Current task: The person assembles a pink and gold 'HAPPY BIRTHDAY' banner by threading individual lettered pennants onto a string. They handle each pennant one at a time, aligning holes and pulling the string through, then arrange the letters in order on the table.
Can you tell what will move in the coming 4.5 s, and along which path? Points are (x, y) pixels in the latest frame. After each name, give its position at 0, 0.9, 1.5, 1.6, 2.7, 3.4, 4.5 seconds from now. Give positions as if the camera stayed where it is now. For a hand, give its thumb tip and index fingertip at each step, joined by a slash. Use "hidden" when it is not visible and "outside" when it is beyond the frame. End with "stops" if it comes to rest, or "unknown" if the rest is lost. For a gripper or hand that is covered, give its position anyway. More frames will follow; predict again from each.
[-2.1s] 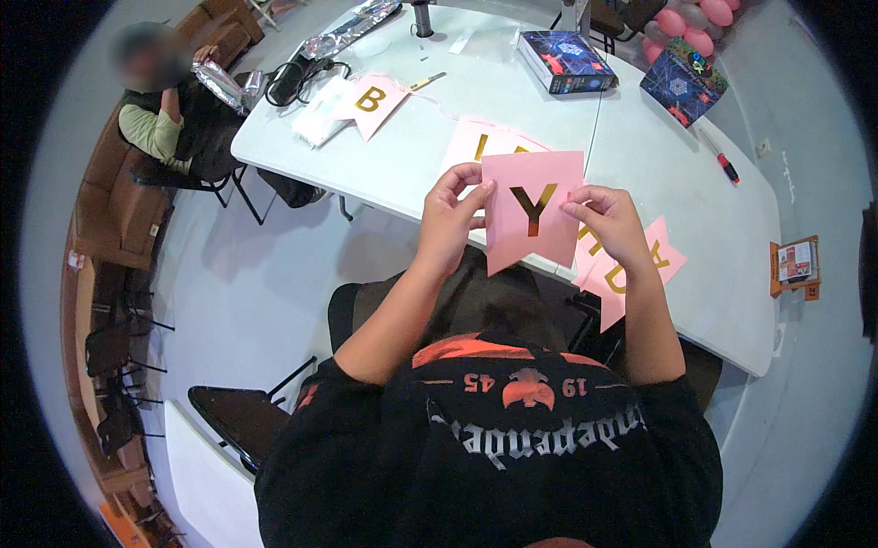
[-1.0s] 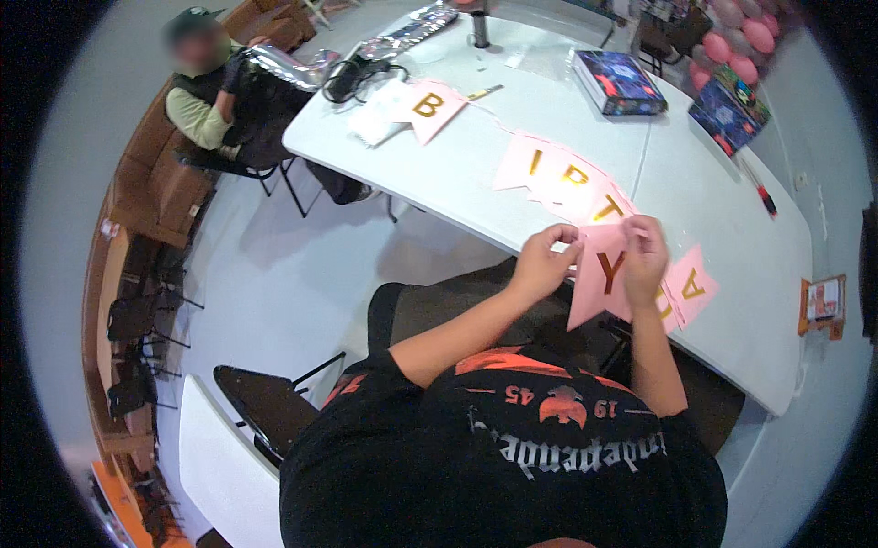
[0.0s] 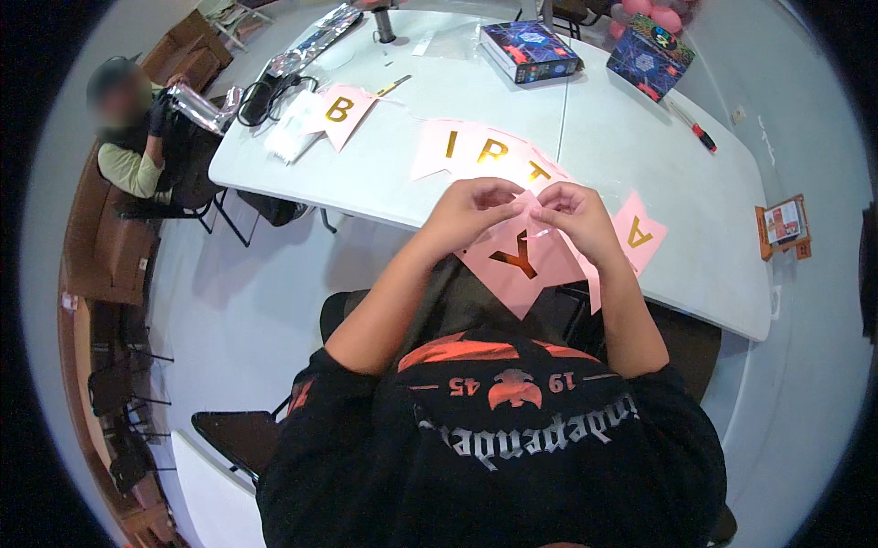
pink pennant with gold Y: (519, 260) (526, 254) (515, 243) (515, 242) (503, 237) (535, 245) (485, 247)
left hand: (519, 209)/(519, 195) (510, 217)/(509, 209) (496, 204)/(493, 192) (492, 203)/(490, 193) (481, 179)/(497, 179) (518, 192)/(525, 197) (504, 183)/(516, 184)
right hand: (534, 214)/(537, 208) (575, 177)/(574, 174) (549, 203)/(554, 223) (551, 200)/(555, 221) (549, 183)/(544, 209) (535, 215)/(534, 206) (536, 194)/(529, 191)

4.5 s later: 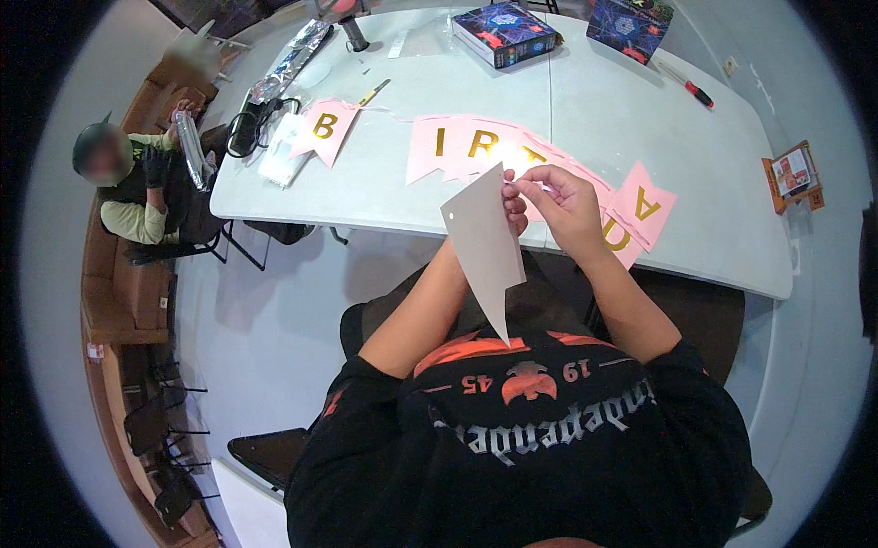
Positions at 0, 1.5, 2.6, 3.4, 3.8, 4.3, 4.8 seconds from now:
pink pennant with gold Y: (484, 244) (531, 227) (538, 250) (531, 245) (526, 230) stops
left hand: (494, 176)/(506, 175) (517, 177)/(526, 164) (521, 202)/(519, 189) (479, 203)/(482, 179) (505, 204)/(505, 197) (517, 209)/(518, 194) (523, 213)/(523, 194)
right hand: (526, 183)/(519, 181) (540, 175)/(536, 169) (525, 196)/(522, 188) (532, 214)/(533, 214) (543, 190)/(536, 188) (530, 205)/(546, 191) (537, 201)/(551, 190)

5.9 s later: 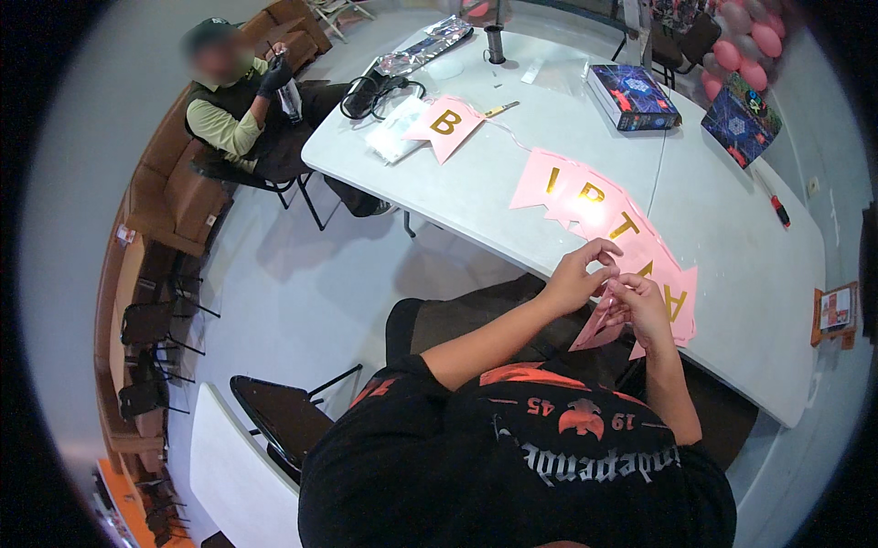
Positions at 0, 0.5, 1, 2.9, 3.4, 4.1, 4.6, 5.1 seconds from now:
pink pennant with gold Y: (604, 318) (610, 325) (605, 316) hidden (839, 353) (771, 287) (759, 326) hidden
pink and gold letter banner on string: (621, 226) (620, 227) (620, 227) (681, 261) (701, 298) (685, 285) stops
left hand: (615, 277)/(618, 246) (608, 305)/(625, 269) (601, 302)/(616, 276) (520, 152)/(522, 144) (485, 124)/(490, 112) (534, 302)/(527, 288) (553, 297)/(553, 286) (554, 286)/(554, 283)

